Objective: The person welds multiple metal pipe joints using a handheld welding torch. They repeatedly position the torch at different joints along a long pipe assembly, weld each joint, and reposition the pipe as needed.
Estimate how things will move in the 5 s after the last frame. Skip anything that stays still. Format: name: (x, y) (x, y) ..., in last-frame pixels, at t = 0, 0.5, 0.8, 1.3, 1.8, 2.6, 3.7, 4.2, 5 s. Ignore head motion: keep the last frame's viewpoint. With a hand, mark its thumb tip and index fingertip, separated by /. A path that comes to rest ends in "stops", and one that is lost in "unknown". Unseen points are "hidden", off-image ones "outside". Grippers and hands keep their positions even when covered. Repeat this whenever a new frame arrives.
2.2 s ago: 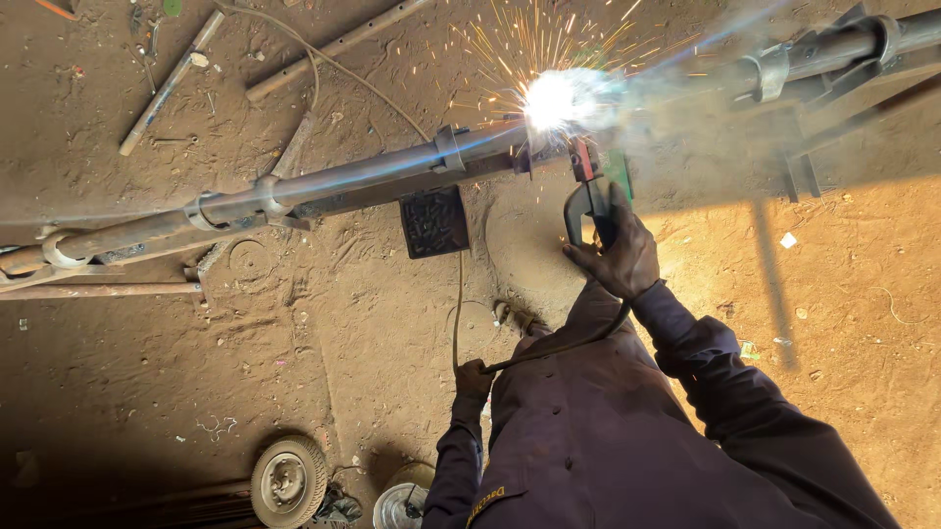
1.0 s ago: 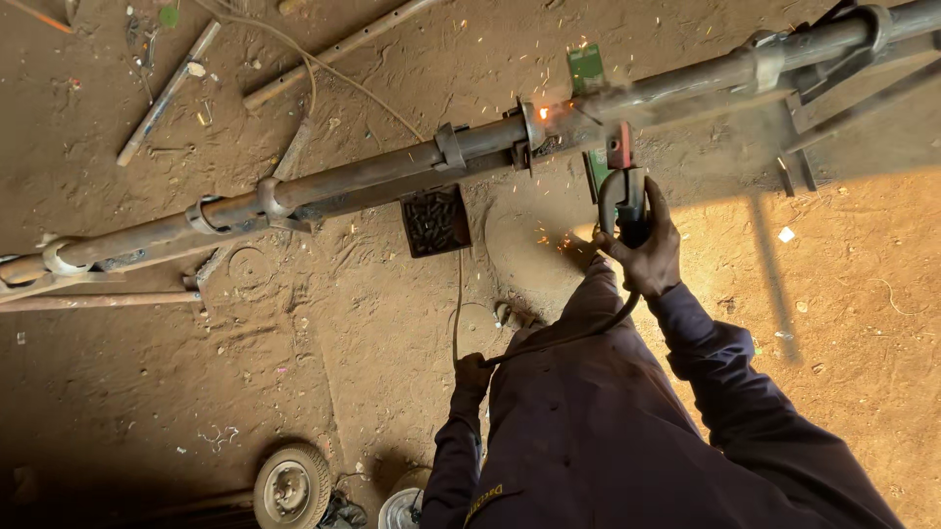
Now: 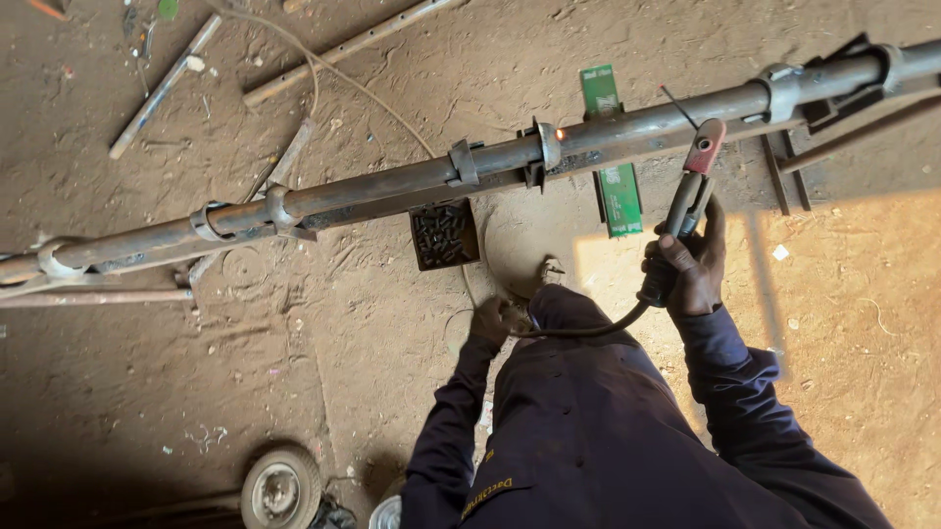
welding electrode holder with red tip: (684, 206) (668, 173) (701, 196) (619, 248) (590, 252) (621, 232) (606, 248) (589, 199) (558, 193)
long steel pipe with collars: (482, 160) (484, 168) (457, 175) (425, 178) stops
welding cable: (522, 334) (575, 292) (575, 293) (498, 304) (484, 307) (524, 291) (524, 304) (517, 286) (555, 291)
left hand: (518, 306)/(511, 301) (486, 195)/(462, 134) (449, 201)/(429, 153) (414, 237)/(416, 224) (466, 240)/(466, 224) (468, 220)/(468, 214) (473, 153)/(475, 148) (404, 169)/(397, 162) (371, 205)/(345, 193)
right hand: (660, 239)/(702, 189) (638, 228)/(689, 165) (663, 243)/(724, 200) (574, 280)/(649, 251) (540, 283)/(617, 250) (578, 266)/(648, 222) (560, 281)/(631, 239) (561, 269)/(615, 181) (559, 253)/(580, 166)

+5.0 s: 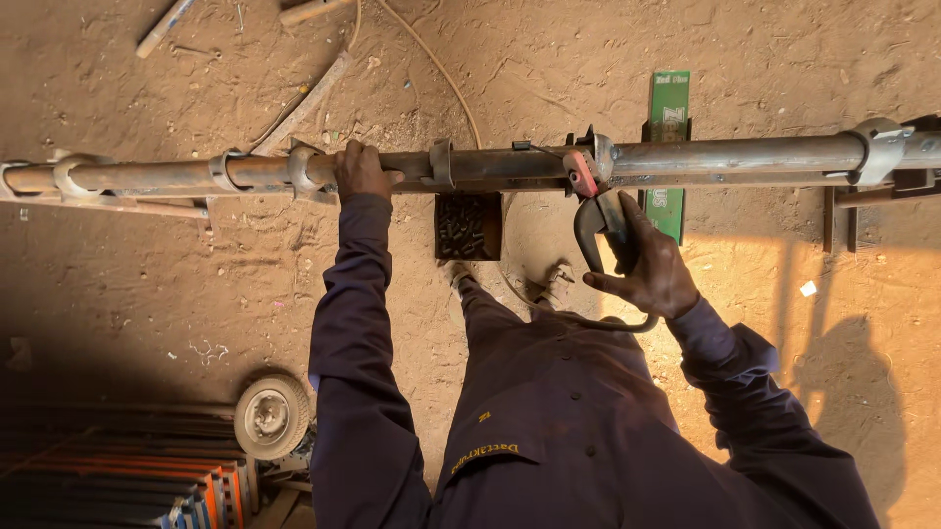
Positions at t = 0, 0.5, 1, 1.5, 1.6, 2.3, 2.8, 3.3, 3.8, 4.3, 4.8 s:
welding electrode holder with red tip: (600, 217) (594, 221) (597, 217) (599, 216) (610, 220) (625, 203) (612, 185) (607, 189) stops
welding cable: (573, 319) (560, 283) (570, 294) (572, 290) (568, 287) (553, 258) (583, 254) stops
left hand: (400, 178)/(376, 162) (398, 177)/(373, 159) (378, 145)/(374, 144) (380, 165)/(373, 154) (397, 177)/(376, 159) (417, 254)/(395, 242) (568, 352)/(540, 350) (567, 339)/(546, 338) stops
right hand: (587, 281)/(630, 193) (584, 285)/(620, 192) (583, 280)/(615, 189) (587, 281)/(612, 191) (594, 284)/(637, 192) (627, 275)/(654, 168) (637, 250)/(631, 149) (635, 252)/(619, 151) stops

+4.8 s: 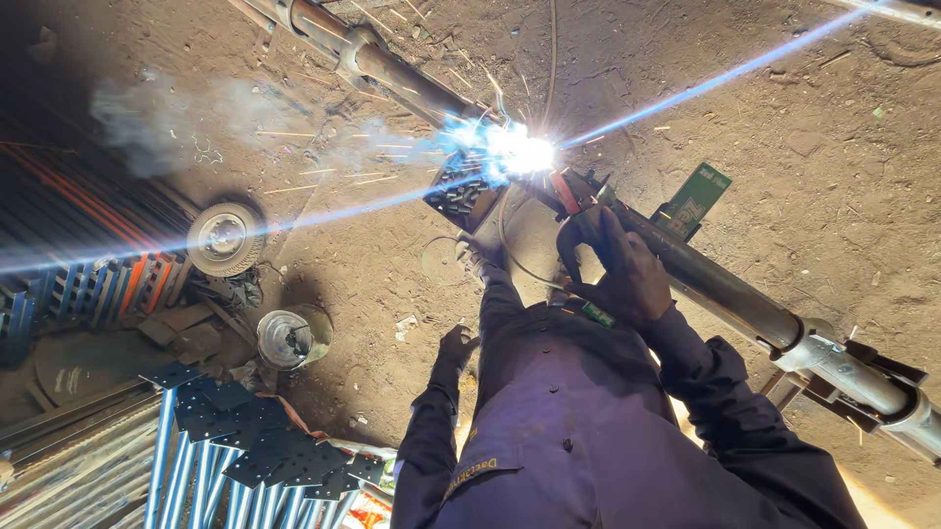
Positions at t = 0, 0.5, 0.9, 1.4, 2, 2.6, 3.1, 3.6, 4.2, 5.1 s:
welding electrode holder with red tip: (579, 229) (582, 230) (583, 229) (584, 229) (584, 230) (584, 229) (585, 229) (586, 228) (605, 222) (608, 274)
long steel pipe with collars: (488, 132) (488, 132) (488, 132) (488, 132) (488, 132) (488, 132) (488, 132) (488, 132) (488, 132) (508, 143)
welding cable: (525, 272) (526, 273) (527, 272) (527, 272) (527, 272) (526, 271) (526, 271) (525, 270) (528, 270) (505, 237)
left hand: (491, 331)/(475, 320) (490, 332)/(475, 321) (490, 332)/(475, 320) (493, 332)/(477, 320) (492, 331)/(474, 321) (493, 331)/(475, 321) (491, 330)/(474, 321) (490, 330)/(474, 320) (485, 327)/(471, 313) (472, 144)/(487, 105)
right hand: (567, 288)/(610, 205) (569, 286)/(613, 202) (571, 285)/(614, 201) (570, 286)/(616, 203) (570, 285)/(613, 202) (570, 289)/(612, 201) (565, 288)/(613, 202) (564, 287)/(612, 199) (586, 280)/(636, 202) (567, 315)/(641, 270)

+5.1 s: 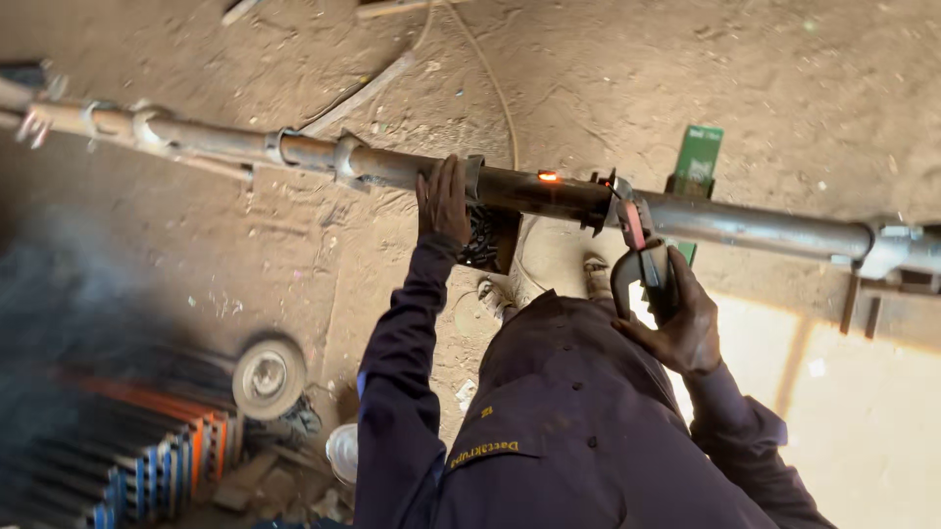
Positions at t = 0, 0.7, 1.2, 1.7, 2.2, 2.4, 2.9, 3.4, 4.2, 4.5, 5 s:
welding electrode holder with red tip: (643, 267) (584, 289) (522, 258) (420, 272) (391, 258) (381, 248) (368, 243) (363, 241) stops
long steel pipe with collars: (493, 185) (537, 192) (526, 186) (514, 187) (489, 187) (480, 184) stops
welding cable: (526, 273) (512, 268) (450, 231) (399, 241) (427, 323) (434, 329) stops
left hand: (459, 202)/(459, 161) (512, 206)/(513, 157) (381, 185)/(377, 144) (389, 188)/(407, 147) (383, 173)/(387, 141) (379, 173)/(382, 137) (373, 172)/(374, 138) (373, 173)/(373, 141) (370, 170)/(373, 141) stops
right hand: (620, 325)/(675, 250) (551, 338)/(612, 278) (498, 307)/(546, 244) (382, 310)/(446, 273) (354, 290)/(416, 260) (344, 280)/(409, 251) (333, 273)/(394, 242) (329, 273)/(389, 240) stops

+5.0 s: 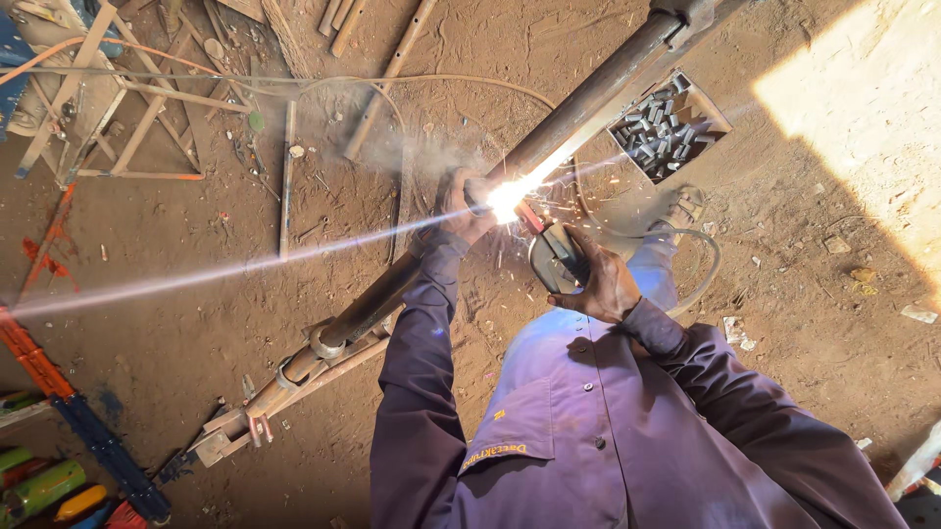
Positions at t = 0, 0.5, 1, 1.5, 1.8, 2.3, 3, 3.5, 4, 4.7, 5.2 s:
welding electrode holder with red tip: (553, 250) (586, 232) (600, 215) (597, 148) (553, 67) (550, 97) (536, 123) (538, 124) (536, 125) (535, 121) (566, 160)
welding cable: (715, 247) (708, 249) (690, 248) (564, 237) (596, 224) (653, 249) (663, 251) (664, 253) (666, 253) (668, 259) (658, 288)
left hand: (491, 198)/(476, 174) (496, 208)/(476, 175) (501, 201)/(484, 170) (506, 196)/(483, 162) (633, 242)/(625, 204) (641, 276)/(636, 270) (663, 265)/(648, 265) (668, 271)/(654, 271) (670, 266)/(656, 269) (665, 273)/(650, 267) (646, 294)/(639, 301)
right hand: (553, 303)/(570, 223) (577, 292)/(616, 210) (589, 288)/(629, 191) (611, 244)/(625, 107) (605, 160)/(562, 38) (597, 125)/(534, 75) (560, 137)/(520, 113) (563, 131)/(531, 113) (562, 136)/(525, 118) (577, 141)/(522, 107) (619, 203)/(564, 130)

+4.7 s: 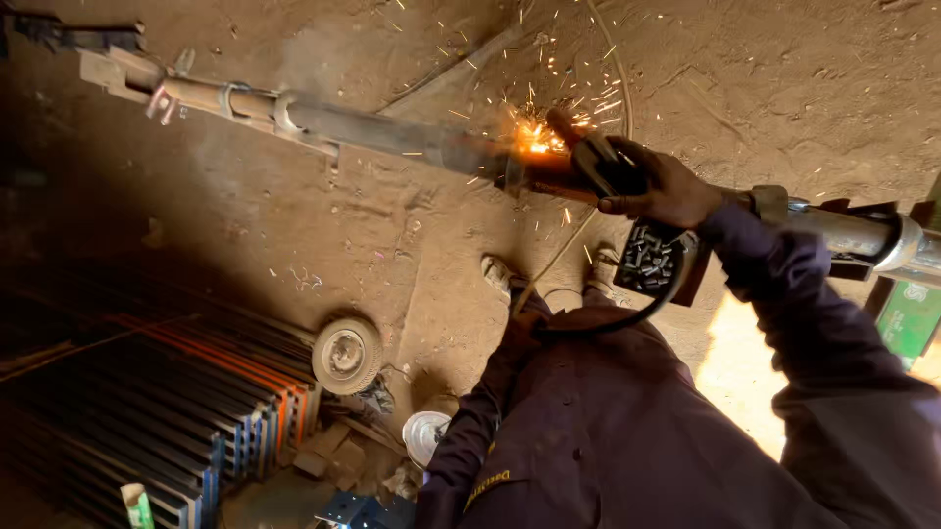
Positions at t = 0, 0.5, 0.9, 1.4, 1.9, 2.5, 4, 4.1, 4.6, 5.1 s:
welding electrode holder with red tip: (600, 160) (584, 210) (571, 212) (568, 212) (566, 212) (562, 206) (660, 273) (662, 281) (664, 283) (563, 256)
welding cable: (562, 334) (536, 340) (541, 343) (539, 345) (537, 344) (537, 341) (513, 327) (513, 331) (529, 333) (565, 311)
left hand: (552, 333)/(549, 321) (528, 330)/(519, 330) (528, 336)/(522, 333) (527, 339)/(523, 335) (525, 342)/(523, 337) (519, 342)/(524, 331) (521, 314)/(527, 304) (524, 323)/(524, 308) (540, 339)/(552, 319) (549, 316)/(547, 311)
right hand: (603, 209)/(606, 138) (577, 275)/(607, 190) (562, 276)/(592, 190) (560, 271)/(593, 184) (557, 273)/(588, 187) (552, 267)/(586, 183) (620, 302)/(689, 275) (625, 311)/(692, 289) (631, 300)/(699, 290) (617, 333)/(637, 313)

